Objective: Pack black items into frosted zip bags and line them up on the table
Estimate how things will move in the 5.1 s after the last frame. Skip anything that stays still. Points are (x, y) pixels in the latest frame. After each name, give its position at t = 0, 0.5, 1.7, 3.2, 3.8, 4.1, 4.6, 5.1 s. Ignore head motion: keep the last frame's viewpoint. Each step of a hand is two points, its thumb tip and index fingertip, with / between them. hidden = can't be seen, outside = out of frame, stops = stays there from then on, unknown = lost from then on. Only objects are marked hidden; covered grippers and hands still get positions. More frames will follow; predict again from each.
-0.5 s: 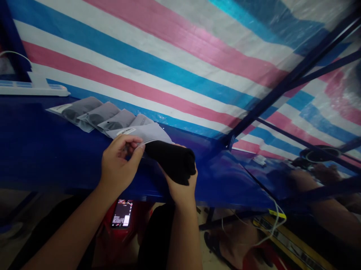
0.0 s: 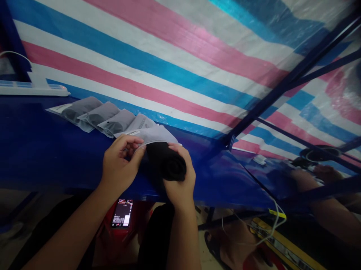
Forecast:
rolled black fabric item: (166, 160) (158, 161) (169, 162) (163, 151) (163, 160) (168, 157) (172, 159) (175, 164)
frosted zip bag with white label: (153, 136) (154, 137) (158, 141) (169, 146) (166, 153) (171, 156) (175, 160) (176, 169)
left hand: (144, 147)/(143, 143) (144, 146)/(142, 143) (145, 152)/(150, 148) (161, 157)/(163, 148) (146, 153)/(153, 150) (151, 163)/(159, 162) (152, 168)/(161, 165) (151, 165)/(158, 158)
right hand: (164, 167)/(169, 150) (164, 167)/(163, 148) (169, 169)/(174, 148) (164, 149)/(160, 150) (174, 171)/(172, 171) (186, 173)/(176, 166) (182, 183)/(176, 171) (203, 195)/(196, 208)

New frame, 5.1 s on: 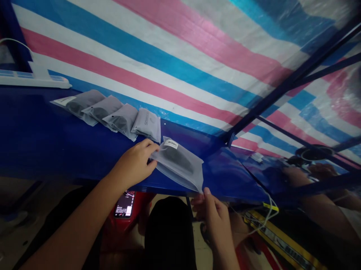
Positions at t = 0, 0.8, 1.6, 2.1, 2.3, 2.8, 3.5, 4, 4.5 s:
frosted zip bag with white label: (179, 164) (177, 166) (174, 157) (175, 157) (175, 157) (181, 170) (183, 171) (182, 172) (189, 170)
left hand: (155, 159)/(161, 153) (149, 145)/(152, 137) (182, 178)/(165, 181) (179, 182)/(167, 181) (178, 178)/(166, 175) (164, 158)/(149, 154) (157, 150)/(148, 151) (153, 154)/(149, 151) (169, 170)/(160, 168)
right hand: (204, 188)/(196, 200) (194, 189)/(197, 204) (184, 179)/(180, 193) (184, 180)/(180, 193) (186, 182)/(182, 197) (196, 200)/(193, 218) (205, 196)/(201, 211) (198, 203)/(192, 204) (191, 177)/(190, 179)

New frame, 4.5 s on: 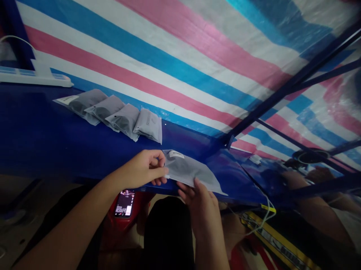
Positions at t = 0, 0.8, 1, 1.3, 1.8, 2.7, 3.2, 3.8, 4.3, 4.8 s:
frosted zip bag with white label: (191, 171) (182, 140) (183, 140) (187, 145) (191, 149) (192, 149) (193, 149) (182, 152) stops
left hand: (171, 171)/(162, 169) (166, 153)/(157, 154) (166, 153)/(156, 153) (166, 156)/(157, 154) (165, 160)/(160, 158) (161, 164)/(161, 160) (166, 161)/(163, 159) (160, 160)/(160, 158) stops
right hand: (192, 178)/(190, 180) (190, 142)/(189, 145) (191, 143)/(191, 144) (193, 151)/(192, 154) (196, 155)/(191, 159) (196, 156)/(191, 158) (198, 157)/(192, 160) (184, 158)/(178, 163) (167, 167)/(160, 156) (161, 166)/(158, 158)

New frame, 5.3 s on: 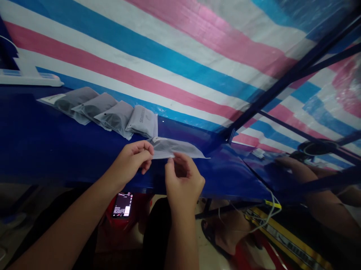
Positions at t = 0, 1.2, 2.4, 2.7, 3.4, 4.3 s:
frosted zip bag with white label: (177, 149) (180, 150) (152, 119) (158, 127) (165, 132) (160, 129)
left hand: (154, 155)/(153, 156) (151, 156)/(156, 157) (133, 138)/(139, 137) (132, 137)/(138, 138) (136, 140)/(141, 140) (137, 141)/(142, 141)
right hand: (171, 160)/(174, 153) (175, 161)/(172, 156) (168, 126)/(169, 124) (170, 135)/(169, 130) (172, 132)/(171, 127) (170, 130)/(168, 127)

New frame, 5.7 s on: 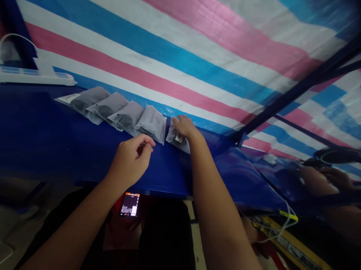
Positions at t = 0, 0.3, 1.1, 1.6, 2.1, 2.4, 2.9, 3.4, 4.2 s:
right hand: (172, 118)/(173, 120) (162, 123)/(170, 122) (165, 119)/(171, 123) (168, 120)/(174, 118) unknown

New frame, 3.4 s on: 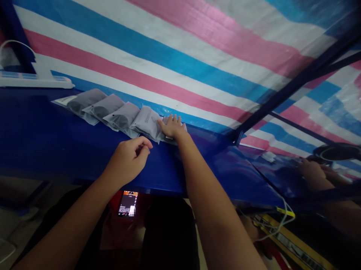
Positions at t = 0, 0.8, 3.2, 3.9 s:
frosted zip bag with white label: (172, 136) (172, 136) (184, 123) (184, 118)
left hand: (147, 148)/(152, 149) (147, 148)/(152, 150) (174, 129)/(177, 125) (172, 117)/(173, 121)
right hand: (158, 119)/(172, 115) (159, 118)/(162, 118) (181, 121)/(181, 118) (173, 113)/(175, 119)

